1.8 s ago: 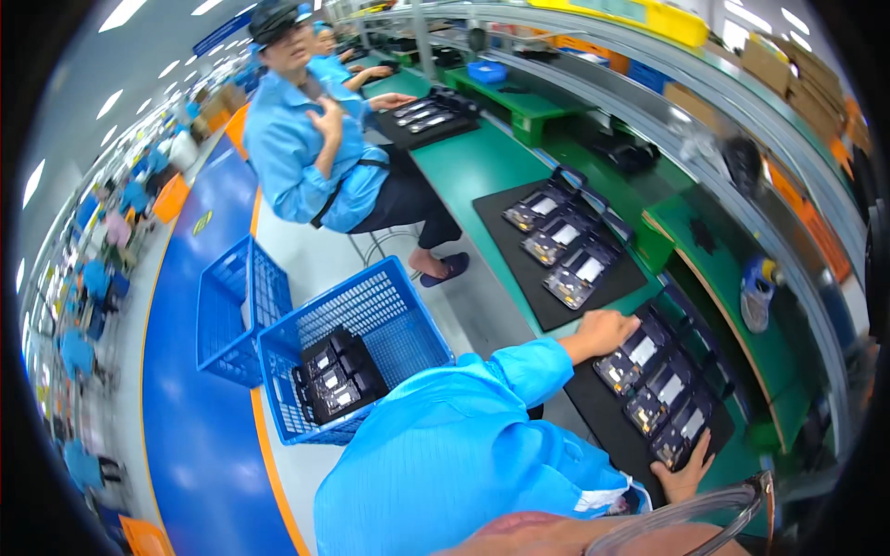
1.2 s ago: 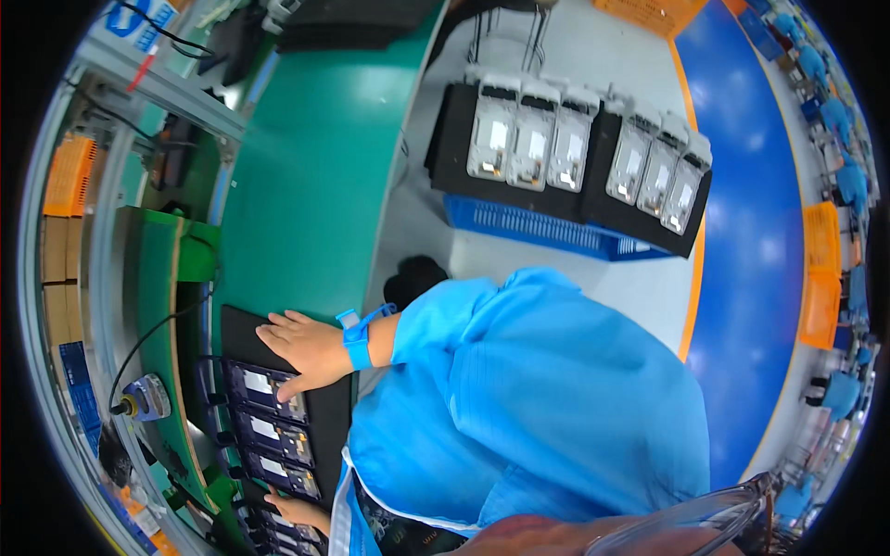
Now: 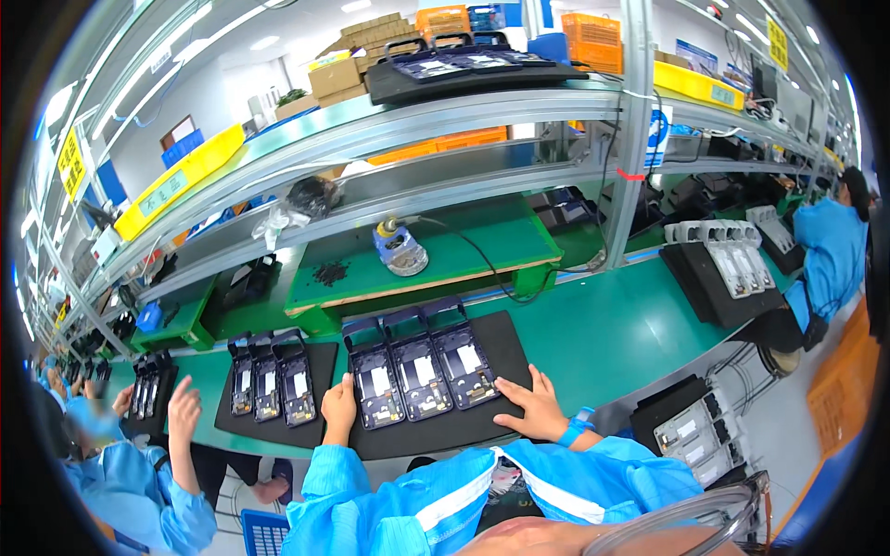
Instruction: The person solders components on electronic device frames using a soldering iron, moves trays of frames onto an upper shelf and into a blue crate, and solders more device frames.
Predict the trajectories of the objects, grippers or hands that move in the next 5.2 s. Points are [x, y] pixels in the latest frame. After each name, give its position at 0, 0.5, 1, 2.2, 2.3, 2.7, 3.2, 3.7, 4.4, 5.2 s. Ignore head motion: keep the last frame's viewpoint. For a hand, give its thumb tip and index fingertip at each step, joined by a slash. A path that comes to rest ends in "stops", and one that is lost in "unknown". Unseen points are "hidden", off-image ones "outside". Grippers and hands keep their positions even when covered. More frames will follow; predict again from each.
left hand: [347, 376]/[351, 393] [348, 375]/[352, 395] [347, 376]/[351, 393] [350, 382]/[355, 397] [351, 382]/[356, 398] [364, 390]/[367, 385] [366, 393]/[369, 387] [366, 392]/[370, 386] [361, 390]/[367, 386] [353, 384]/[350, 379]

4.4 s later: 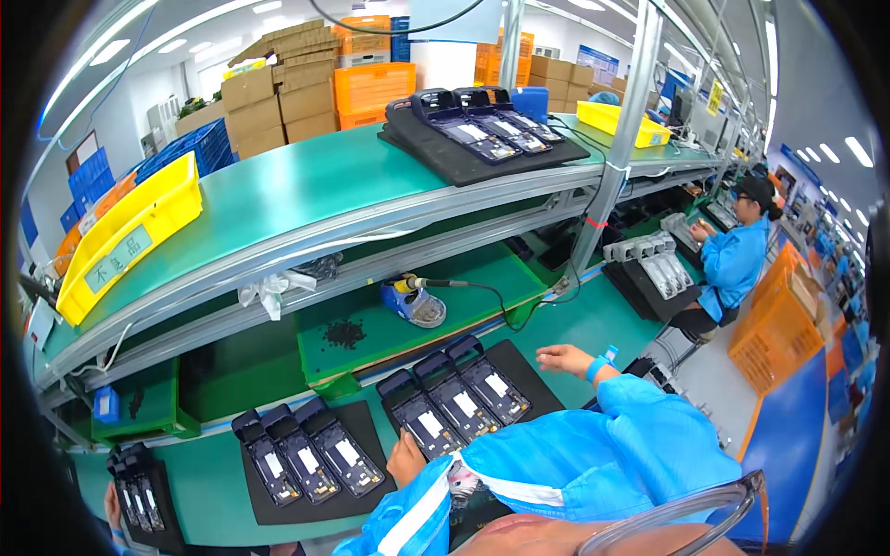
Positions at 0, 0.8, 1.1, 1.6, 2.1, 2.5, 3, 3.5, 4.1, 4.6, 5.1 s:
black foam tray with three purple device frames: [466, 406] [468, 415] [468, 413] [464, 414] [473, 417] [469, 415] [475, 426] [474, 424] [474, 419] [474, 417] [469, 441]
soldering iron: [431, 282] [431, 282] [431, 282] [423, 276] [451, 274] [564, 350] [514, 361] [516, 356] [565, 373] [573, 364] [575, 370]
left hand: [409, 436]/[405, 430] [399, 432]/[387, 429] [401, 432]/[394, 431] [405, 434]/[399, 430] [409, 435]/[402, 432] [403, 431]/[395, 427] [407, 442]/[398, 438] [407, 441]/[397, 436] [406, 441]/[404, 441] [405, 425]/[414, 430] [394, 453]/[403, 454]
right hand: [543, 357]/[539, 352] [540, 376]/[540, 363] [544, 373]/[543, 357] [409, 290]/[424, 278] [438, 269]/[437, 272] [569, 335]/[562, 339] [504, 358]/[506, 361] [521, 344]/[520, 349] [578, 358]/[561, 363] [583, 347]/[567, 353] [590, 351]/[571, 358]

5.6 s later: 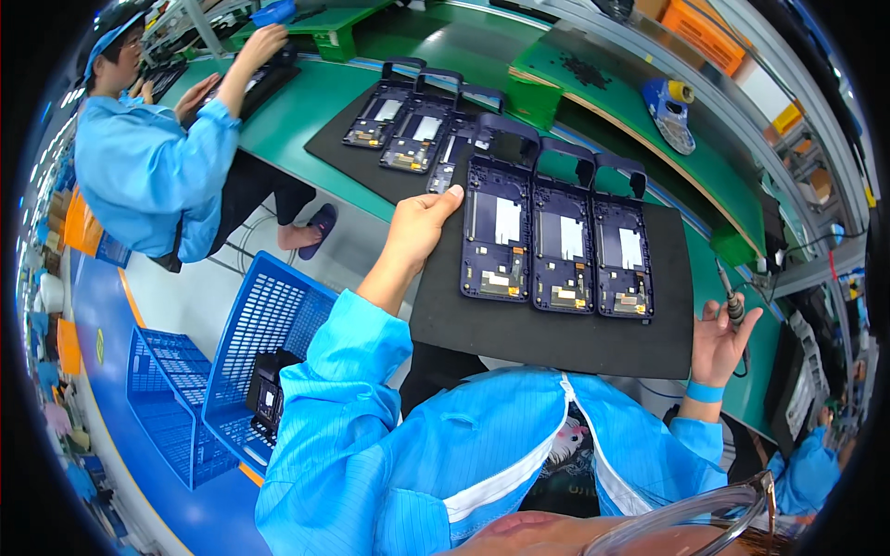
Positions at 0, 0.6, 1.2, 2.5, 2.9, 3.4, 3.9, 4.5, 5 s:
black foam tray with three purple device frames: [556, 261] [357, 147] [311, 143] [309, 130] stops
black foam tray with three purple device frames: [410, 139] [410, 139] [410, 139] [410, 139] [410, 139] [435, 148] [510, 194] [590, 251] [558, 255]
soldering iron: [736, 309] [516, 82] [410, 53] [614, 146] [702, 241] [746, 348] [712, 305] [727, 337] [675, 308]
left hand: [460, 188]/[467, 209] [260, 147]/[270, 164] [238, 183]/[254, 192] [255, 164]/[259, 167] [495, 253]/[467, 216] [466, 230]/[465, 229] [556, 302]/[552, 288] [646, 345]/[637, 339] [512, 187]/[498, 178]
right hand: [759, 312]/[739, 294] [540, 62]/[506, 73] [414, 35]/[403, 50] [619, 129]/[604, 137] [722, 223]/[701, 224] [764, 337]/[749, 337] [725, 290]/[711, 292] [745, 332]/[730, 325] [685, 298]/[676, 292]

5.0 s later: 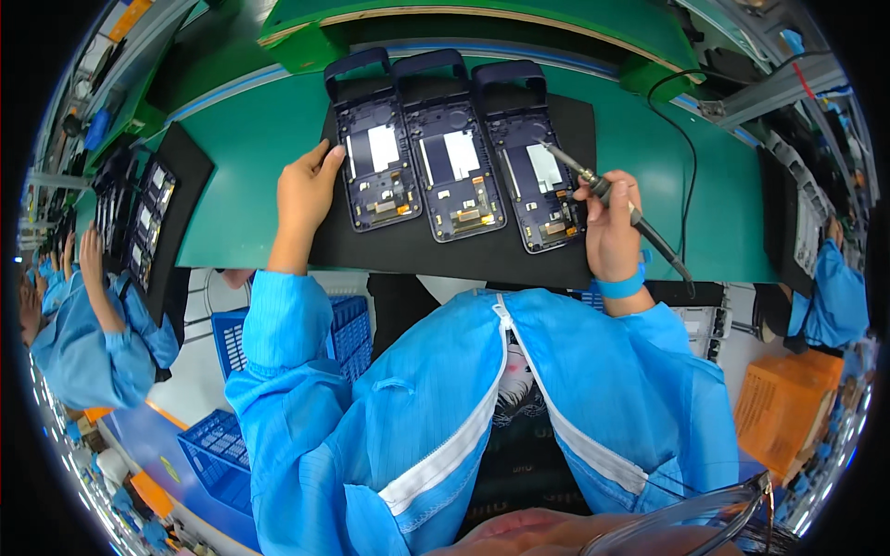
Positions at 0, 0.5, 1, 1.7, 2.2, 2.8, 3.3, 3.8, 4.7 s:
black foam tray with three purple device frames: [452, 174] [452, 177] [445, 185] [450, 182] [453, 187] [452, 187] [454, 187] [455, 188] [426, 171]
soldering iron: [612, 199] [596, 238] [603, 153] [592, 144] [588, 145] [582, 147] [582, 147] [583, 152] [497, 116]
left hand: [339, 147]/[327, 143] [352, 152]/[351, 140] [319, 145]/[308, 138] [317, 155]/[312, 154] [316, 155]/[312, 155] [316, 155]/[312, 153] [316, 155]/[313, 155] [317, 155]/[313, 154] [322, 155]/[319, 152]
right hand: [621, 183]/[605, 175] [610, 229]/[595, 218] [601, 128]/[596, 142] [586, 121]/[594, 137] unknown

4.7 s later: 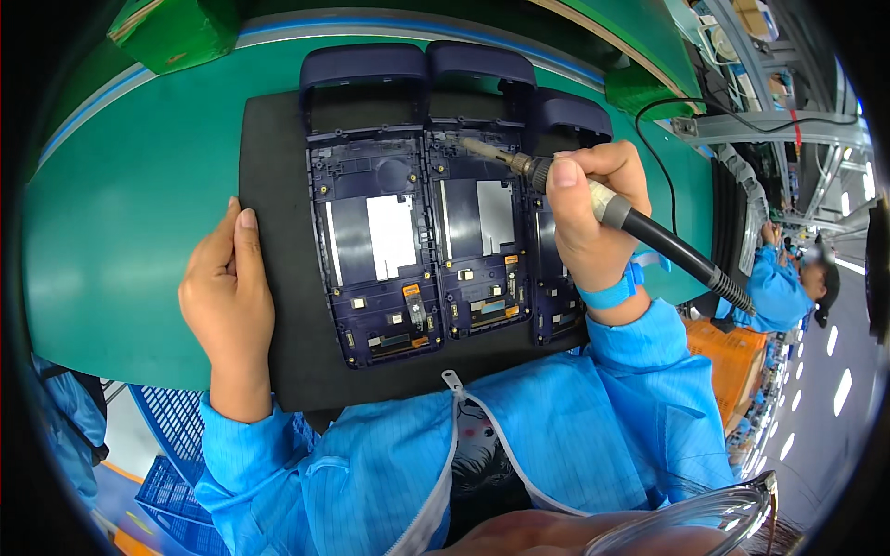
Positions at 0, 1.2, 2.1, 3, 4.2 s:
black foam tray with three purple device frames: [431, 243] [432, 242] [412, 242] [411, 245] [437, 247]
soldering iron: [587, 197] [571, 191] [442, 210] [434, 208] [579, 214]
right hand: [553, 168]/[570, 169] [540, 168]/[562, 169] [426, 163]/[452, 161] [421, 172]/[449, 163] [552, 169]/[572, 174]

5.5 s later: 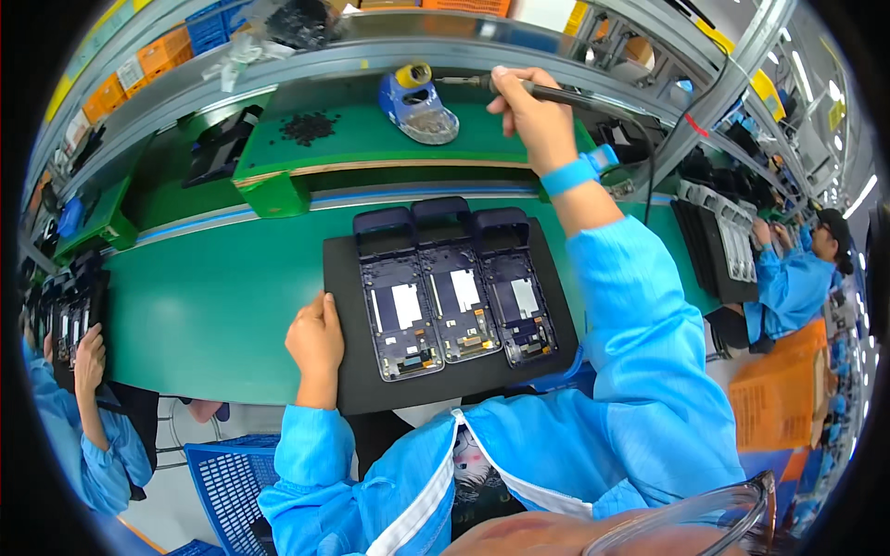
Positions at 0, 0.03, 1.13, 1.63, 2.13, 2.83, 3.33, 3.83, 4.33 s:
black foam tray with three purple device frames: [452, 306] [452, 303] [447, 307] [442, 308] [428, 348] [341, 546] [322, 536] stops
soldering iron: [521, 88] [513, 81] [426, 87] [426, 87] [426, 87] [426, 87] hidden hidden hidden
left hand: [325, 300]/[321, 296] [327, 297]/[323, 295] [325, 294]/[322, 301] [332, 282]/[320, 295] [288, 403]/[302, 413] outside outside outside outside
right hand: [501, 79]/[503, 88] [490, 67]/[492, 77] [572, 322]/[574, 302] [556, 287]/[553, 292] [535, 255]/[524, 257] [323, 476]/[313, 466] [274, 474]/[263, 470] [267, 494]/[260, 493] [267, 485]/[262, 484]

